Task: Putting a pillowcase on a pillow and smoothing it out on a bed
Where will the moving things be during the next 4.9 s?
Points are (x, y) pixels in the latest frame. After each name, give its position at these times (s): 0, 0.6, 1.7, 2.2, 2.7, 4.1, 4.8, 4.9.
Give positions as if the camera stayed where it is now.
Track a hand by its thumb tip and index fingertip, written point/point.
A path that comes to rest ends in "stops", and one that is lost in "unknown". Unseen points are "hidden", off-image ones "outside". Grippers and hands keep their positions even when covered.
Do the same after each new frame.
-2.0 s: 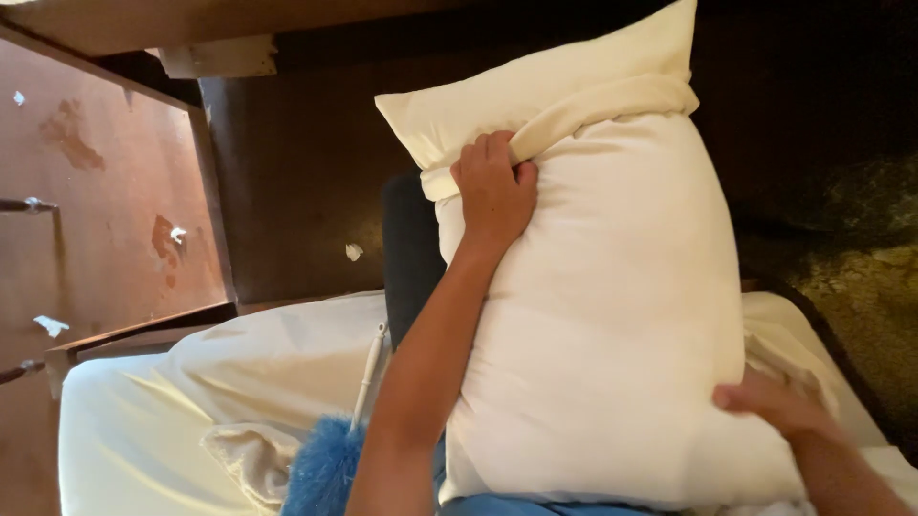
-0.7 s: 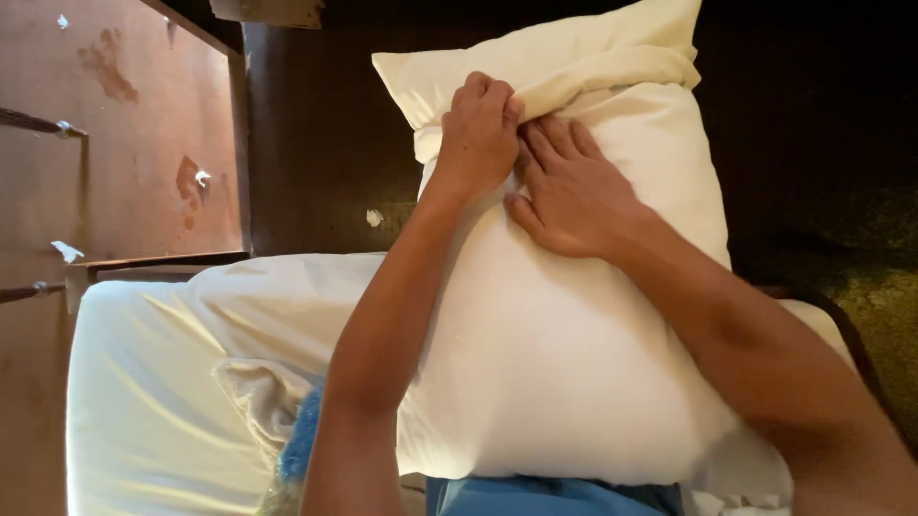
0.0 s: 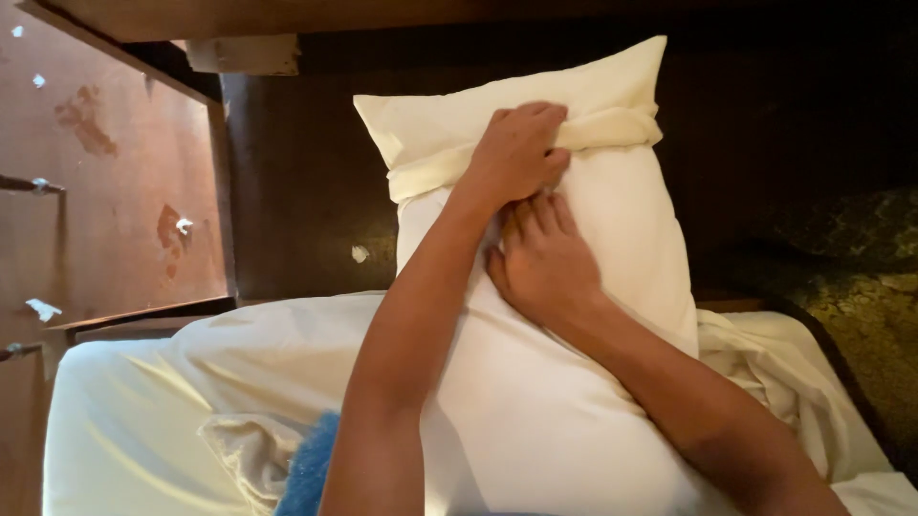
white pillow: (552, 337) (552, 316) (547, 297) (555, 306) (553, 314) (560, 328) (550, 337) (547, 333)
cream pillowcase: (524, 115) (527, 117) (539, 96) (525, 116) (538, 118) (534, 126) (524, 126) (521, 130)
left hand: (560, 151)/(564, 122) (560, 162)/(564, 129) (599, 157)/(607, 143) (596, 153)/(604, 129) (607, 177)/(616, 154) (534, 171)/(514, 190) (462, 168)/(453, 189) (469, 179)/(458, 200)
right hand: (489, 252)/(508, 207) (502, 219)/(516, 171) (509, 191)/(537, 159) (587, 219)/(602, 171) (566, 205)/(583, 156) (488, 260)/(513, 209) (484, 280)/(463, 234) (471, 277)/(465, 224)

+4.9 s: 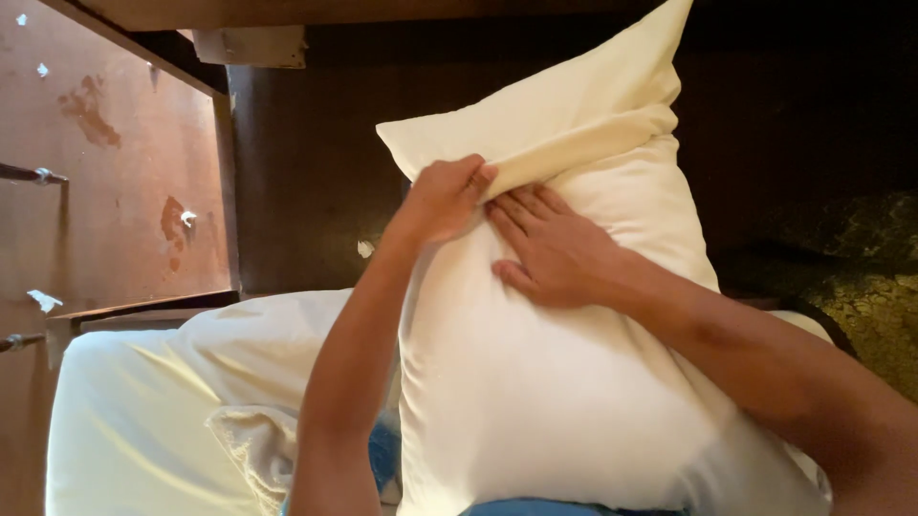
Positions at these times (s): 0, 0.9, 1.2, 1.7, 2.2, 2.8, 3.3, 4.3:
white pillow: (574, 322) (564, 311) (558, 305) (557, 311) (560, 308) (559, 307) (559, 296) (560, 314)
cream pillowcase: (548, 115) (528, 119) (514, 130) (516, 111) (508, 118) (505, 107) (498, 107) (500, 117)
left hand: (495, 166)/(481, 188) (458, 185)/(458, 203) (477, 210)/(477, 226) (419, 194)/(428, 199) (429, 200)/(438, 212) (411, 201)/(416, 202) (433, 214)/(433, 209) (507, 188)/(500, 152)
right hand: (496, 266)/(488, 213) (461, 287)/(460, 223) (467, 266)/(487, 232) (472, 286)/(425, 263) (468, 262)/(449, 225) (435, 306)/(424, 265) (428, 273)/(450, 219) (479, 275)/(493, 210)

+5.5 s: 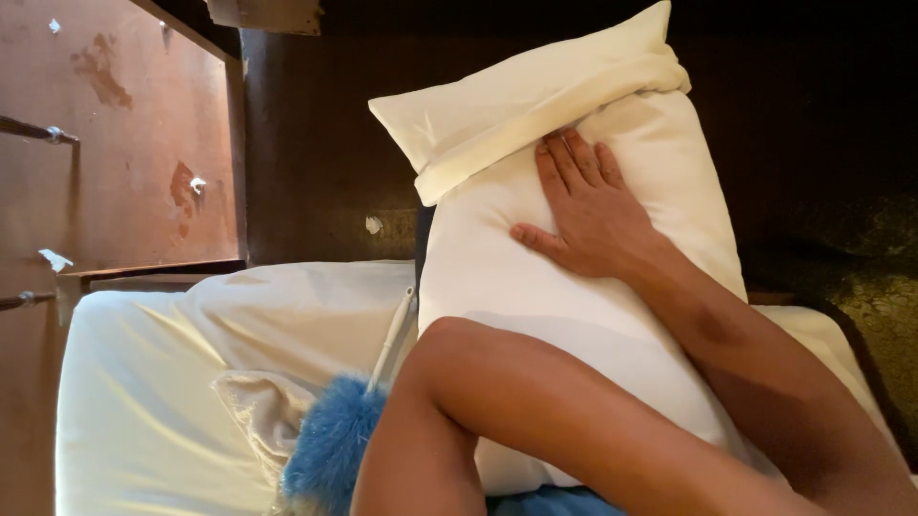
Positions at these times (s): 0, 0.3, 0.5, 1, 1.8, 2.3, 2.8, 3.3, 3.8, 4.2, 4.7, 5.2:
white pillow: (588, 294) (587, 295) (589, 296) (589, 289) (584, 316) (604, 309) (593, 316) (607, 313) (602, 321) (620, 322) (601, 321) (596, 329)
cream pillowcase: (534, 97) (534, 97) (534, 97) (534, 97) (546, 106) (543, 110) (557, 115) (540, 119) (566, 117) (555, 110) (562, 119) (562, 123)
left hand: (619, 160)/(609, 106) (571, 169)/(553, 126) (631, 176)/(593, 120) (660, 209)/(585, 157) (627, 160)/(613, 153) (641, 138)/(638, 114) (667, 163)/(662, 168) (682, 143)/(672, 141) (693, 168)/(679, 173) (680, 143)/(665, 132) (655, 172)/(647, 162) (603, 145)/(567, 166)
right hand: (510, 233)/(539, 152) (512, 235)/(540, 155) (513, 234)/(540, 154) (514, 235)/(542, 154) (548, 205)/(570, 180) (646, 201)/(655, 147) (624, 200)/(617, 177) (673, 199)/(686, 158) (637, 211)/(635, 187) (666, 240)/(680, 176) (596, 230)/(611, 162) (556, 277)/(568, 202)

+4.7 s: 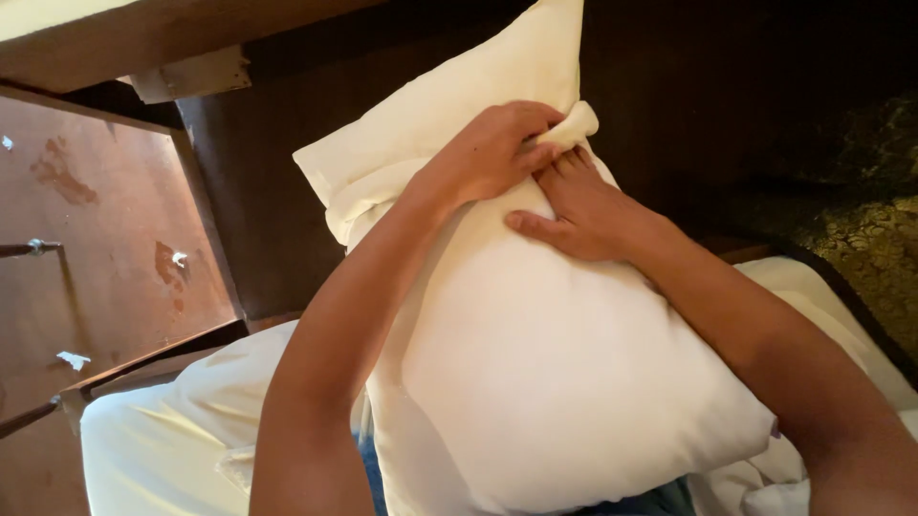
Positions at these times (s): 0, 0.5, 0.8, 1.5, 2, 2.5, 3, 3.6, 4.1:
white pillow: (538, 308) (533, 318) (529, 312) (526, 303) (524, 317) (510, 301) (517, 300) (512, 300) (501, 296)
cream pillowcase: (459, 118) (460, 121) (450, 123) (451, 130) (449, 117) (426, 136) (434, 118) (410, 133) (413, 136)
left hand: (554, 151)/(549, 141) (494, 137)/(475, 162) (487, 157)/(474, 173) (451, 188)/(442, 210) (370, 209)/(381, 224) (391, 226)/(411, 243) (354, 227)/(371, 231) (373, 239)/(361, 219) (425, 235)/(415, 237)
right hand: (508, 222)/(517, 149) (477, 277)/(480, 198) (466, 250)/(476, 183) (438, 269)/(464, 227) (427, 308)/(388, 267) (400, 286)/(429, 243) (429, 310)/(379, 293) (428, 287)/(403, 253) (424, 273)/(418, 214)

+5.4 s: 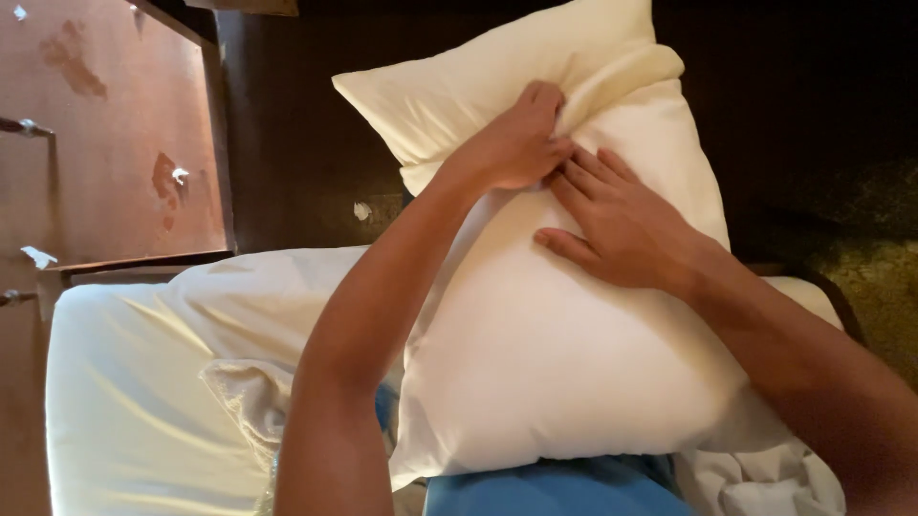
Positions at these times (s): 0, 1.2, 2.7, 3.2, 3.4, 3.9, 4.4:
white pillow: (567, 280) (576, 287) (573, 300) (668, 265) (803, 266) (702, 285) (594, 286)
cream pillowcase: (516, 83) (520, 94) (521, 90) (559, 42) (786, 37) (610, 39) (498, 52)
left hand: (566, 143)/(557, 123) (644, 133)/(644, 136) (635, 155)/(660, 150) (719, 78)/(799, 57) (793, 35)/outside (580, 152)/(612, 67) (503, 180)/(483, 123)
right hand: (536, 236)/(541, 172) (614, 196)/(619, 141) (663, 265)/(654, 229) (761, 269)/(798, 230) outside (745, 370)/(722, 410) (458, 388)/(473, 397)

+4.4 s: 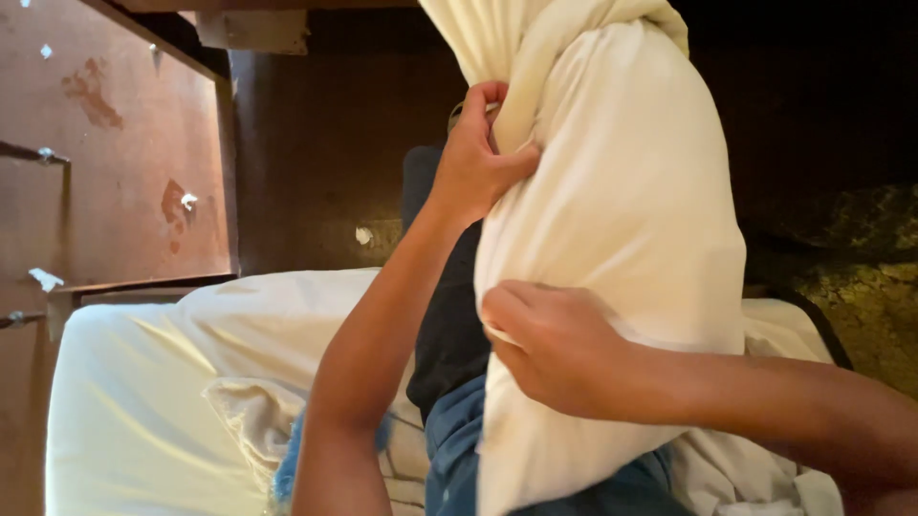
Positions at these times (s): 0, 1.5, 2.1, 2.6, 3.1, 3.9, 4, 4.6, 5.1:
white pillow: (617, 236) (544, 214) (553, 232) (557, 249) (565, 255) (580, 263) (579, 262) (584, 270) (583, 273)
cream pillowcase: (534, 36) (448, 63) (456, 59) (491, 73) (490, 89) (496, 86) (498, 86) (494, 91) (510, 90)
left hand: (532, 150)/(515, 101) (439, 118)/(442, 83) (478, 116)/(467, 94) (535, 116)/(526, 126) (591, 77)/(583, 85) (622, 94)/(617, 95) (629, 98)/(622, 99) (632, 104)/(621, 106) (639, 127)/(629, 117)
right hand: (493, 328)/(508, 333) (432, 207)/(439, 152) (453, 201)/(458, 159) (507, 158)/(493, 119) (548, 162)/(572, 97) (613, 150)/(618, 95) (609, 153)/(605, 109) (637, 162)/(631, 127) (608, 153)/(602, 148)

